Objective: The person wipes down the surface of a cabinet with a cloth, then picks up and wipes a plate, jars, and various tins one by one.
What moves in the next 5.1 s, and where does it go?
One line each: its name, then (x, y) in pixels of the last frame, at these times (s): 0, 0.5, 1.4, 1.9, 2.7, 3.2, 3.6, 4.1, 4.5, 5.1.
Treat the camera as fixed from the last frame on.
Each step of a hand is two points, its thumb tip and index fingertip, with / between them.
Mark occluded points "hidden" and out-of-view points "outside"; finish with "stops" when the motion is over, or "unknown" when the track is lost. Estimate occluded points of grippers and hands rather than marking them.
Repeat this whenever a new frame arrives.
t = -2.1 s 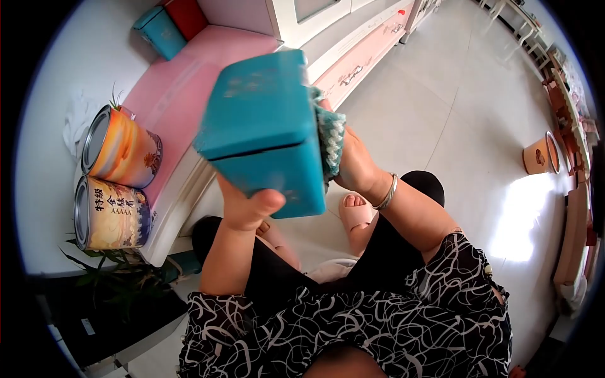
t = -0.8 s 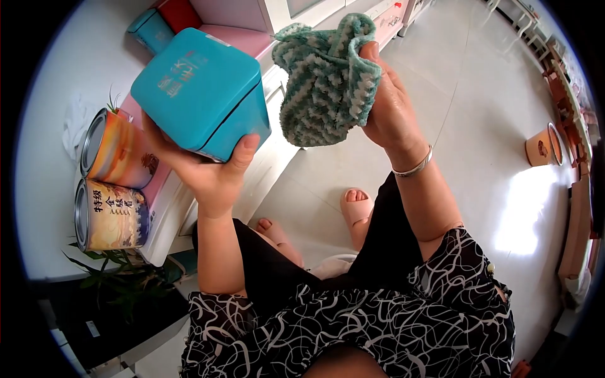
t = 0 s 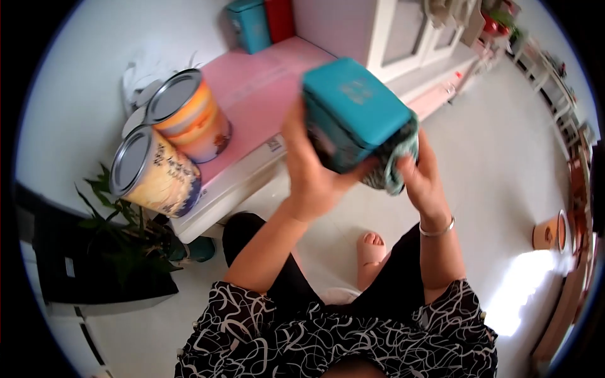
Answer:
teal rectangular tea tin: (355, 115) (294, 57) (221, 69) stops
teal rectangular tea tin: (249, 26) (249, 26) (249, 26) (241, 18) (273, 28) (334, 104) (325, 132) (355, 118) (355, 136) (368, 150)
green and white knitted cloth: (397, 161) (323, 79) (263, 68) (266, 36) (293, 47) (367, 119) (306, 49) (388, 82) (369, 97) (394, 130)
left hand: (373, 160)/(301, 100) (312, 87)/(234, 52) (280, 103)/(246, 88) (293, 100)/(267, 83) (296, 99)/(276, 81) (326, 123)/(283, 65) (334, 119)/(314, 83) (362, 143)/(305, 68) (371, 154)/(338, 85) (393, 185)/(355, 93)
right hand: (396, 158)/(395, 111) (282, 81)/(322, 41) (244, 43)/(259, 50) (231, 14)/outside (266, 10)/outside (362, 80)/(359, 42) (310, 128)/(296, 78) (385, 108)/(386, 58) (345, 148)/(364, 76) (371, 169)/(390, 98)

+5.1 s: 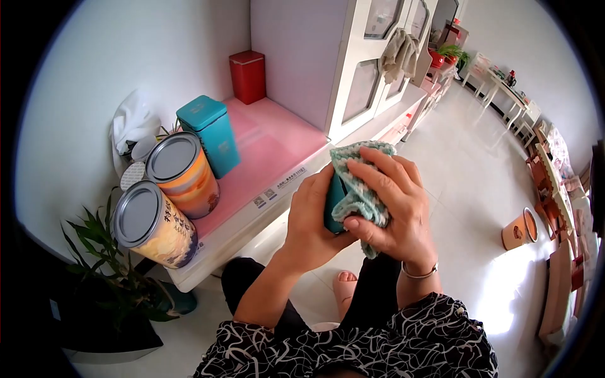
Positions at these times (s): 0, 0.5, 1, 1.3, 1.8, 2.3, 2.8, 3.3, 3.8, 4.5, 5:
teal rectangular tea tin: (338, 200) (323, 184) (333, 189) (356, 211) (365, 215) (377, 211) (377, 218) (382, 225) (366, 228) (354, 234) (346, 225)
green and white knitted cloth: (361, 189) (346, 237) (363, 227) (401, 240) (394, 262) (399, 254) (425, 248) (411, 260) (429, 208) (419, 210) (314, 291)
left hand: (362, 224)/(332, 164) (336, 196)/(291, 153) (348, 198)/(304, 160) (370, 221)/(336, 171) (375, 229)/(344, 173) (386, 231)/(350, 181) (390, 275)/(348, 174) (387, 249)/(378, 188) (388, 264)/(372, 186) (380, 268)/(369, 193) (371, 276)/(328, 199)
right hand: (348, 215)/(358, 169) (343, 234)/(355, 202) (359, 224)/(373, 190) (410, 214)/(392, 196) (397, 248)/(397, 212) (393, 242)/(418, 202) (450, 248)/(423, 209) (438, 229)/(405, 202) (450, 212)/(441, 190) (445, 210)/(414, 184) (396, 231)/(375, 209)

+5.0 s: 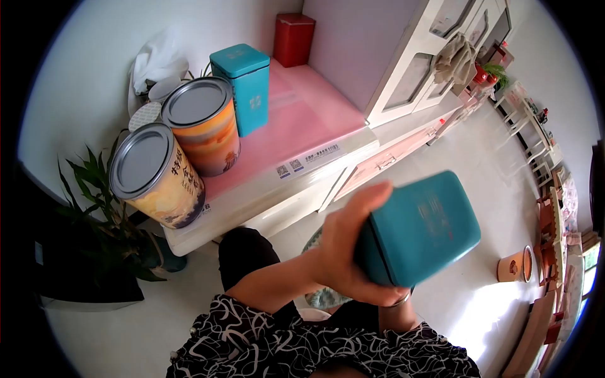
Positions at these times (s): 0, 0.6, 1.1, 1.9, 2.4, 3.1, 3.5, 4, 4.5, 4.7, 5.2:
teal rectangular tea tin: (418, 230) (410, 205) (429, 235) (426, 237) (404, 214) (413, 225) (411, 205) (387, 209) (409, 217) (398, 198) (393, 179)
green and white knitted cloth: (323, 283) (371, 285) (462, 226) (457, 219) (416, 270) (317, 241) (336, 280) (406, 189) (424, 209) (403, 227) (396, 220)
left hand: (400, 284)/(386, 189) (398, 248)/(365, 178) (416, 266)/(432, 202) (418, 267)/(430, 198) (391, 243)/(375, 155) (406, 269)/(382, 210) (412, 258)/(381, 205) (391, 226)/(386, 168) (402, 239)/(397, 179) (394, 211)/(369, 155) (396, 189)/(365, 141)
right hand: (425, 238)/(408, 210) (417, 235)/(405, 210) (482, 217)/(470, 194) (472, 219)/(445, 190) (435, 264)/(417, 229) (408, 226)/(389, 210) (379, 205)/(370, 193) (403, 195)/(395, 168) (394, 217)/(405, 180) (376, 227)/(376, 185) (388, 199)/(385, 176)

